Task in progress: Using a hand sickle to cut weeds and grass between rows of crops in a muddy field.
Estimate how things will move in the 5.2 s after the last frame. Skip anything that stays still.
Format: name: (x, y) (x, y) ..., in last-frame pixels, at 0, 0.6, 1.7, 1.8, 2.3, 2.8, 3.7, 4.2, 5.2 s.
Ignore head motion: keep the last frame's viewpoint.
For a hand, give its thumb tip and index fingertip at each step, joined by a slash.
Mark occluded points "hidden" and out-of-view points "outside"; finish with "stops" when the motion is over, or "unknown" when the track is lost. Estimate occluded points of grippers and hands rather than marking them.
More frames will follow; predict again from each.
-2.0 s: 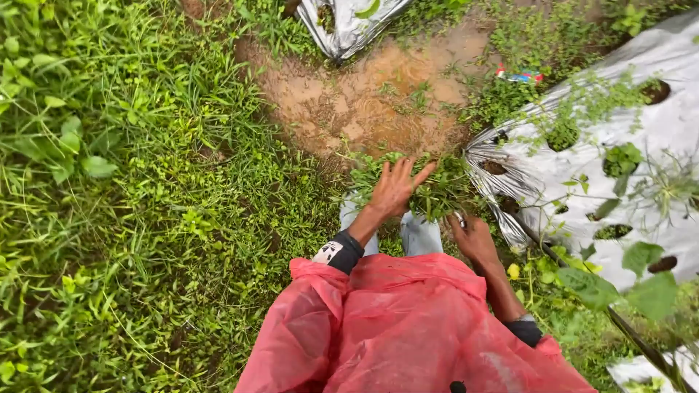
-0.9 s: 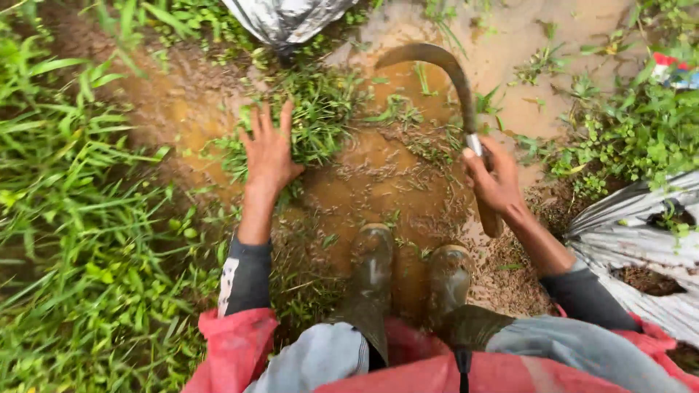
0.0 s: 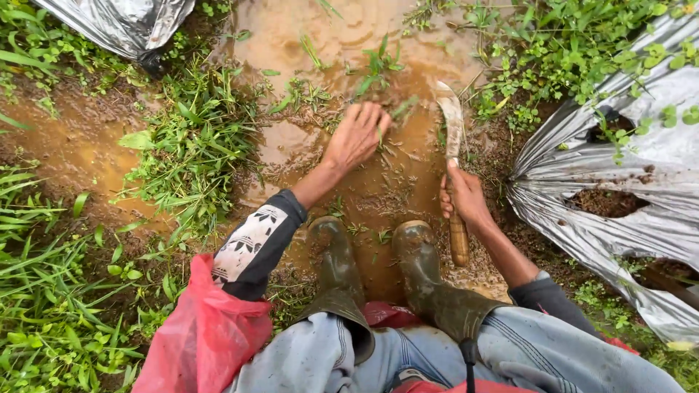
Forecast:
hand sickle with wooden handle: (453, 153) (440, 174) (455, 163) (448, 166) (432, 173) (480, 149) (450, 157) (430, 123) (429, 151)
small clump of muddy weeds: (391, 118) (380, 139) (364, 154) (361, 158) (354, 149) (348, 145) (339, 137) (334, 139) (324, 142)
left hand: (379, 138)/(377, 110) (351, 138)/(360, 139) (372, 144)/(364, 143) (365, 146)/(363, 149) (349, 138)/(357, 138) (400, 185)/(395, 144) (333, 156)/(328, 152) (397, 122)/(402, 112) (291, 151)/(299, 133)
right hand: (453, 164)/(441, 186) (440, 190)/(443, 218) (462, 181)/(443, 194) (457, 189)/(446, 207) (438, 194)/(442, 215) (477, 176)/(468, 198) (458, 181)/(448, 201) (436, 139)/(425, 162) (434, 169)/(429, 200)

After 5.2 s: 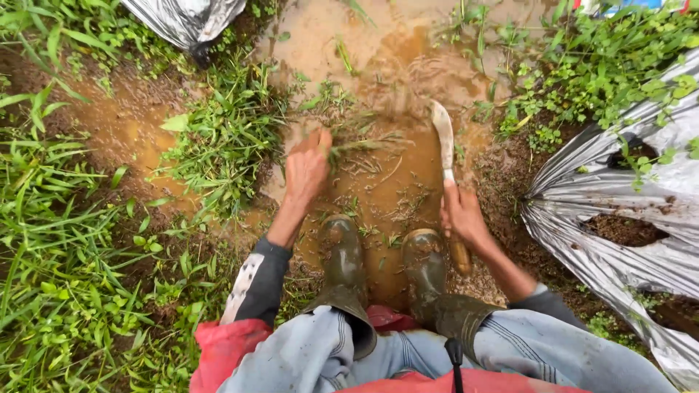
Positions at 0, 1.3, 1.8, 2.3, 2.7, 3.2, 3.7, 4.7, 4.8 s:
hand sickle with wooden handle: (448, 162) (448, 177) (477, 150) (432, 122) (442, 104) (419, 108) (396, 144) (422, 130) (411, 111)
small clump of muddy weeds: (347, 144) (399, 152) (399, 141) (342, 152) (357, 164) (363, 161) (362, 153) (308, 151) (303, 148)
left hand: (315, 148)/(325, 131) (387, 146)/(413, 126) (373, 130)/(380, 129) (319, 152)/(325, 148) (335, 163)/(340, 156) (337, 155)/(350, 144) (344, 147)/(358, 127) (281, 162)/(292, 139) (276, 161)/(284, 133)
right hand: (450, 180)/(442, 209) (456, 198)/(453, 224) (478, 180)/(464, 202) (434, 147)/(425, 170) (441, 130)/(430, 152) (420, 127)/(411, 150) (400, 160)/(404, 190) (427, 156)/(420, 181) (413, 137)/(405, 160)

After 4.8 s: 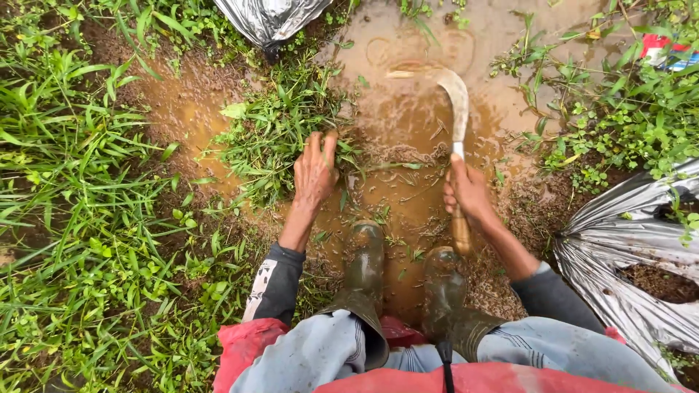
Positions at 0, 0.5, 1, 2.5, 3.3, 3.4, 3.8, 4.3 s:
hand sickle with wooden handle: (459, 133) (432, 160) (449, 141) (571, 139) (561, 304) (555, 324) (511, 374) outside
small clump of muddy weeds: (345, 153) (354, 168) hidden hidden hidden hidden hidden hidden
left hand: (318, 161)/(331, 136) (326, 182)/(345, 161) (302, 162)/(290, 110) (477, 152)/(488, 159) (475, 186)/(480, 189) (487, 173)/(491, 171) (534, 199)/(529, 206) (532, 351)/(527, 344)
right hand: (456, 158)/(444, 179) (438, 188)/(439, 207) (447, 180)/(445, 193) (522, 168)/(521, 176) (502, 312)/(500, 323) (497, 326)/(496, 340) (486, 359)/(477, 359) outside

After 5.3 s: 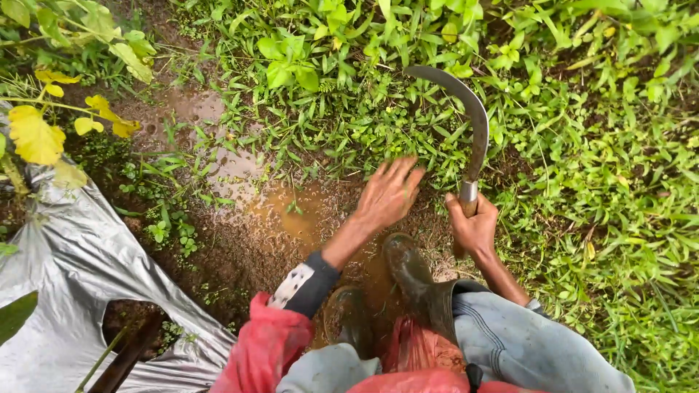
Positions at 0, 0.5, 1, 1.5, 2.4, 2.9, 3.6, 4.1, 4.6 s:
hand sickle with wooden handle: (475, 164) (455, 182) (434, 204) (440, 198) (429, 229) (422, 198) (414, 225) (405, 166) (400, 186)
handful of leafy green weeds: hidden (398, 143) (391, 159) (387, 213) (384, 197) (371, 197) (364, 200) (360, 180) (356, 159)
left hand: (412, 188)/(422, 168) (378, 157)/(376, 157) (368, 161)/(371, 159) (370, 226)/(377, 220) (360, 196)/(358, 198) (351, 201)/(351, 196) (339, 201)/(339, 202) (348, 142)/(343, 130) (334, 154)/(338, 152)
right hand: (450, 201)/(455, 205) (451, 222)/(454, 224) (429, 238)/(432, 246) (433, 231)/(433, 234) (437, 265)/(440, 270) (423, 232)/(426, 237) (421, 258)/(426, 265) (406, 201)/(409, 207) (400, 223)/(402, 228)

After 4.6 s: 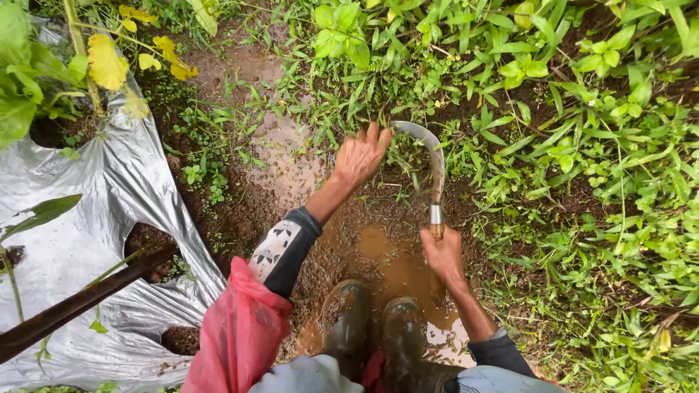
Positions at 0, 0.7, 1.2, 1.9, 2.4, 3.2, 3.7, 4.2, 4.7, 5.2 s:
hand sickle with wooden handle: (437, 193) (460, 193) (418, 217) (432, 210) (452, 209) (432, 212) (481, 190) (416, 108) (435, 183) (421, 203)
handful of leafy green weeds: (395, 153) (378, 166) (350, 170) (354, 191) (354, 183) (372, 166) (389, 145) (369, 82) (369, 137) (338, 160)
left hand: (374, 142)/(379, 140) (361, 154)/(365, 152) (327, 153)/(329, 154) (340, 182)/(345, 147) (333, 181)/(334, 181) (353, 177)/(362, 164) (373, 134)/(377, 128) (353, 77)/(353, 32) (346, 124)/(356, 121) (314, 148)/(324, 148)
right hand: (425, 233)/(426, 238) (434, 228)/(432, 234) (412, 256)/(412, 265) (420, 252)/(420, 257) (432, 248)/(432, 252) (417, 255)/(422, 265) (443, 232)/(449, 236) (422, 168)/(427, 165) (423, 223)/(426, 221) (412, 248)/(415, 245)

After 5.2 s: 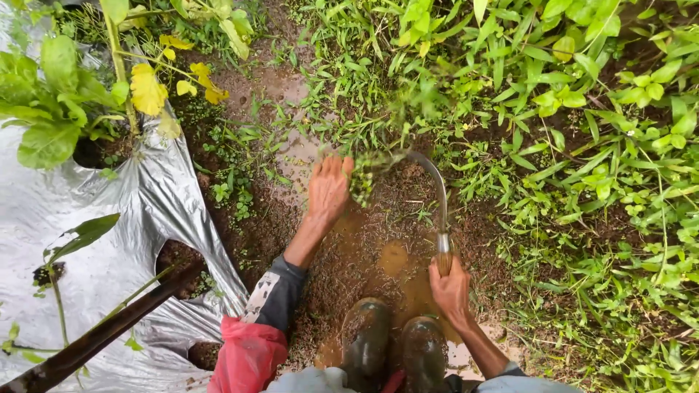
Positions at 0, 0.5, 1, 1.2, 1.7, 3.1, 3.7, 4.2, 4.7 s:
hand sickle with wooden handle: (443, 222) (450, 158) (453, 205) (453, 228) (437, 179) (427, 168) (407, 153) (407, 160) (427, 158)
handful of leafy green weeds: (363, 180) (414, 136) (403, 165) (378, 188) (397, 148) (374, 195) (356, 189) (356, 189) (374, 184)
left hand: (337, 168)/(347, 167) (378, 140)/(397, 113) (382, 151)/(392, 148) (357, 180)/(363, 180) (372, 145)/(376, 117) (350, 207)/(356, 187) (340, 234)/(359, 206) (378, 204)/(384, 179) (378, 179)/(384, 170)
right hand: (434, 267)/(437, 264) (451, 199)/(457, 194) (445, 250)/(450, 249) (443, 271)/(447, 271) (433, 228)/(437, 226) (427, 220)/(428, 227) (408, 196)/(412, 211) (403, 199)/(406, 207) (415, 201)/(417, 207)

